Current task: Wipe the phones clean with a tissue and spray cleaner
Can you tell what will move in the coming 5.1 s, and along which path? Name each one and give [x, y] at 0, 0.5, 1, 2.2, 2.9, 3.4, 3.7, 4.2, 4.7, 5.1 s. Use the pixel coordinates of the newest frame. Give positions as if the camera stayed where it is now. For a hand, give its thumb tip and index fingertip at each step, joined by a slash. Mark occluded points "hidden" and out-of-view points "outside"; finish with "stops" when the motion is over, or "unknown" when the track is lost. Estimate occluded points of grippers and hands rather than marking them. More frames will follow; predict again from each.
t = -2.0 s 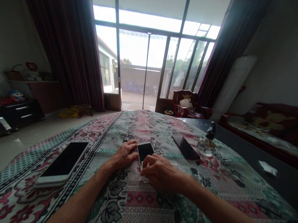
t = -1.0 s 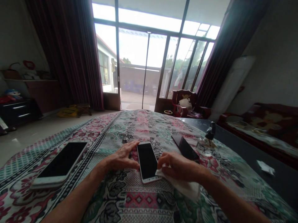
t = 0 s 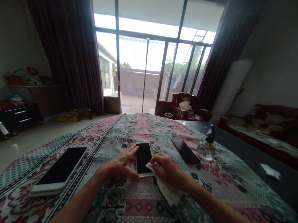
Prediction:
white smartphone: [144, 159] [143, 156] [142, 154] [142, 152] [142, 151] [143, 150] [142, 151] [142, 149] [143, 150] [145, 153]
white tissue: [165, 188] [161, 185] [160, 183] [142, 147] [154, 167] [143, 139] [155, 159] [144, 160] [148, 151] [166, 173]
left hand: [137, 179]/[138, 147] [136, 175]/[139, 145] [136, 174]/[137, 142] [139, 167]/[138, 144] [140, 167]/[138, 144] [140, 163]/[139, 144] [139, 163]/[138, 144] [139, 164]/[138, 144] [138, 163]/[140, 145] [140, 169]/[144, 148]
right hand: [156, 165]/[151, 166] [153, 163]/[150, 162] [153, 162]/[150, 163] [143, 146]/[142, 150] [143, 151]/[143, 156] [143, 137]/[142, 141] [143, 144]/[143, 148] [146, 159]/[144, 162] [150, 150]/[149, 154] [154, 157]/[151, 160]

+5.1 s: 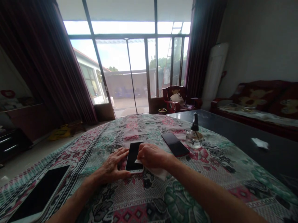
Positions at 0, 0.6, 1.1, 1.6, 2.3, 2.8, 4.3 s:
white smartphone: [134, 156] [136, 159] [136, 156] [138, 151] [138, 152] [137, 153] [137, 154]
white tissue: [156, 172] [155, 154] [151, 172] [154, 179] [154, 178] stops
right hand: [142, 158]/[140, 162] [134, 154]/[135, 155] [136, 159]/[133, 163] [134, 167]/[130, 171] [136, 167]/[130, 171] [139, 165]/[133, 170] [141, 165]/[135, 171]

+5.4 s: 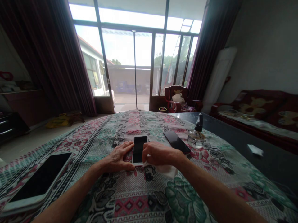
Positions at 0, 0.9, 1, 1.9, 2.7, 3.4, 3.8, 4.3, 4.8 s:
white tissue: [163, 170] [158, 167] [159, 167] [157, 165] [156, 167] [153, 169] [160, 159] [156, 161] [158, 158]
left hand: [134, 169]/[136, 144] [133, 165]/[137, 146] [133, 161]/[138, 148] [139, 157]/[139, 141] [137, 156]/[138, 142] [135, 157]/[136, 142] [127, 160]/[132, 142] [122, 161]/[130, 141] [119, 166]/[132, 143]
right hand: [151, 158]/[145, 164] [146, 151]/[141, 154] [146, 150]/[141, 153] [147, 149]/[143, 151] [143, 151]/[142, 154] [141, 151]/[140, 154] [152, 144]/[150, 147] [148, 145]/[147, 149] [151, 142]/[151, 148]

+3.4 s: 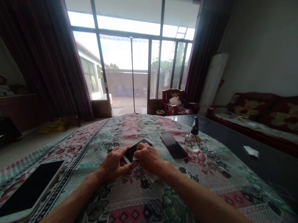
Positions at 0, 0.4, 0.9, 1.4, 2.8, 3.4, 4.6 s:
white smartphone: [136, 151] [133, 153] [131, 156] [133, 159] [133, 153] [133, 154] [130, 154]
white tissue: [149, 175] [157, 164] [153, 166] [155, 163] [151, 162] [138, 150] [140, 168]
left hand: [131, 163]/[132, 147] [122, 166]/[128, 147] [117, 167]/[126, 146] [114, 173]/[128, 148] [124, 158]/[130, 152] [124, 158]/[126, 158] [124, 157]/[127, 152]
right hand: [137, 156]/[136, 159] [148, 148]/[147, 152] [144, 149]/[143, 154] [148, 146]/[148, 152] [142, 148]/[137, 149] [131, 138]/[130, 142] [132, 150]/[132, 156]

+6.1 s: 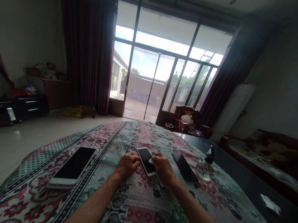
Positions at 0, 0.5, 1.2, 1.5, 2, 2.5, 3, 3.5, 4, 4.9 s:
white smartphone: [147, 161] [146, 161] [144, 168] [141, 168] [138, 166] [143, 169] [141, 169] [140, 169] [138, 168] [137, 159]
white tissue: [156, 173] [147, 153] [141, 158] [141, 160] [146, 185] [153, 167] [147, 168] [146, 167] [156, 161] [155, 160]
left hand: [139, 161]/[142, 161] [140, 162]/[142, 163] [139, 171]/[139, 146] [139, 176]/[140, 150] [137, 174]/[141, 151] [139, 175]/[139, 152] [139, 175]/[137, 154] [138, 175]/[135, 154] [133, 174]/[136, 154] [140, 166]/[142, 149]
right hand: [154, 160]/[151, 164] [149, 150]/[147, 152] [144, 156]/[142, 157] [143, 159]/[140, 160] [140, 163]/[137, 166] [156, 166]/[153, 166] [148, 171]/[146, 170] [148, 168]/[144, 166] [160, 164]/[155, 158] [158, 160]/[154, 156]

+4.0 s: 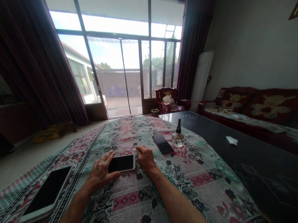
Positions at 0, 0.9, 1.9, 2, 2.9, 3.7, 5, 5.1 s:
white smartphone: [121, 164] [114, 158] [113, 158] [114, 158] [113, 158] [112, 159] [116, 166] [117, 166]
white tissue: [136, 150] [132, 150] [122, 156] [123, 155] [121, 155] [121, 157] [138, 174] [137, 174]
left hand: [117, 171]/[116, 152] [117, 162]/[118, 146] stops
right hand: [140, 151]/[135, 148] [134, 149]/[130, 147] [124, 154]/[123, 155] [125, 153]/[124, 154] [124, 155]/[123, 157] [124, 156]/[123, 158] [130, 157]/[129, 160] [128, 161]/[126, 164]

